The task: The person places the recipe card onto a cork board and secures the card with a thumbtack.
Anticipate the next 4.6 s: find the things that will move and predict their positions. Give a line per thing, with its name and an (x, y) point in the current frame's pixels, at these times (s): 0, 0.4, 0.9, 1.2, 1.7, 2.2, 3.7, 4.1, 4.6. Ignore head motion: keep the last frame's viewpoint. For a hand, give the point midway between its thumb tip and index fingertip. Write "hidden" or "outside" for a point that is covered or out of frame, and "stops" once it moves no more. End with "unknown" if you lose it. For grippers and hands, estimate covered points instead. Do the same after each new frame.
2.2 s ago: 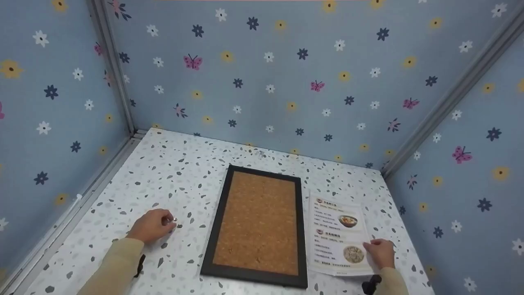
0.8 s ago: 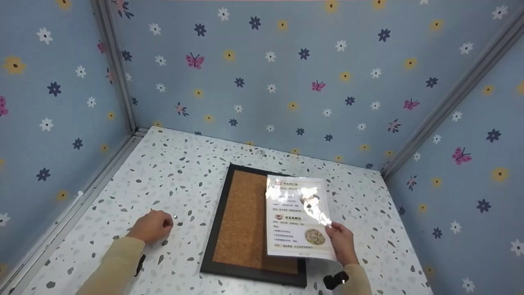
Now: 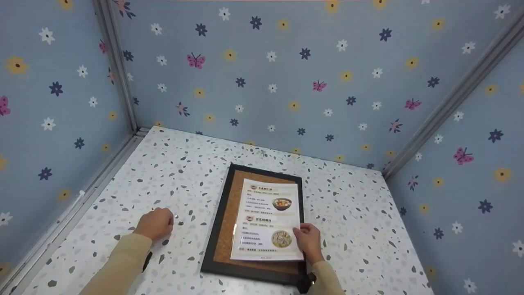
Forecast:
purple thumbtack: (176, 216) (177, 218) (189, 217) (197, 219) (224, 232) (229, 238) stops
left hand: (165, 222) (172, 219) (185, 216) (193, 217) (219, 228) (225, 234) stops
right hand: (291, 222) (286, 224) (279, 223) (269, 228) stops

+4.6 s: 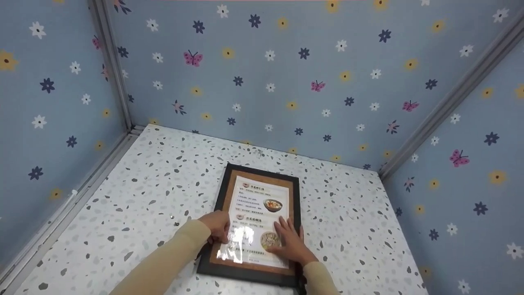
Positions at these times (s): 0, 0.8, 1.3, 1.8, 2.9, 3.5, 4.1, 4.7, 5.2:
shiny metal thumbtack: hidden hidden hidden hidden (179, 206) (202, 199) (226, 188) (245, 202) (245, 196)
left hand: (220, 235) (219, 234) (194, 212) (170, 209) (178, 205) (199, 198) (222, 187) (239, 201) (240, 195)

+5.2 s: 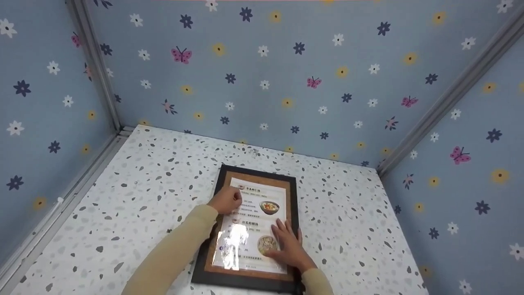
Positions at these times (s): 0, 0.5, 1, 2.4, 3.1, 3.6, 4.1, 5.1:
shiny metal thumbtack: (240, 199) (234, 190) (233, 183) (236, 184) (236, 184) (237, 185) (238, 185) (240, 182)
left hand: (235, 198) (230, 189) (229, 181) (226, 179) (226, 182) (229, 179) stops

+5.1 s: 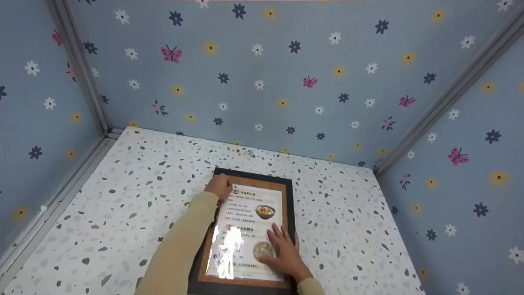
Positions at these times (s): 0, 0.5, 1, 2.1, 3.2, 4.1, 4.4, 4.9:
left hand: (226, 184) (230, 184) (231, 183) (227, 184) (223, 186) (220, 181) (210, 182) (181, 203)

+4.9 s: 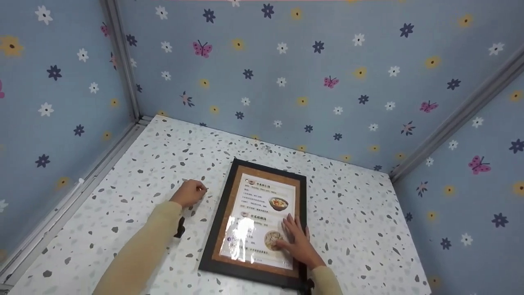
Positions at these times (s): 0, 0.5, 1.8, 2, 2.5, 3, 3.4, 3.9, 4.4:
dark thumbtack: hidden hidden (190, 206) (195, 204) (229, 206) (276, 236) (288, 246) (290, 249) (291, 251)
left hand: (200, 187) (177, 208) (183, 203) (190, 201) (223, 205) (269, 235) (283, 245) stops
right hand: (274, 225) (286, 220) (294, 220) (290, 222) (282, 221) (276, 220) (278, 219) stops

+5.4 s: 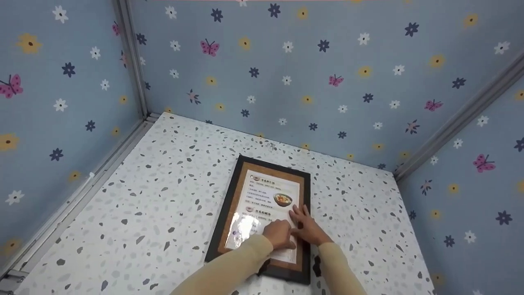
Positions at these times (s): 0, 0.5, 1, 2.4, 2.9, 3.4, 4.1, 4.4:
small metal thumbtack: hidden hidden hidden hidden (191, 216) (197, 202) (195, 209) (196, 207)
left hand: (285, 238) (279, 239) (248, 218) (179, 209) (185, 213) (191, 207) stops

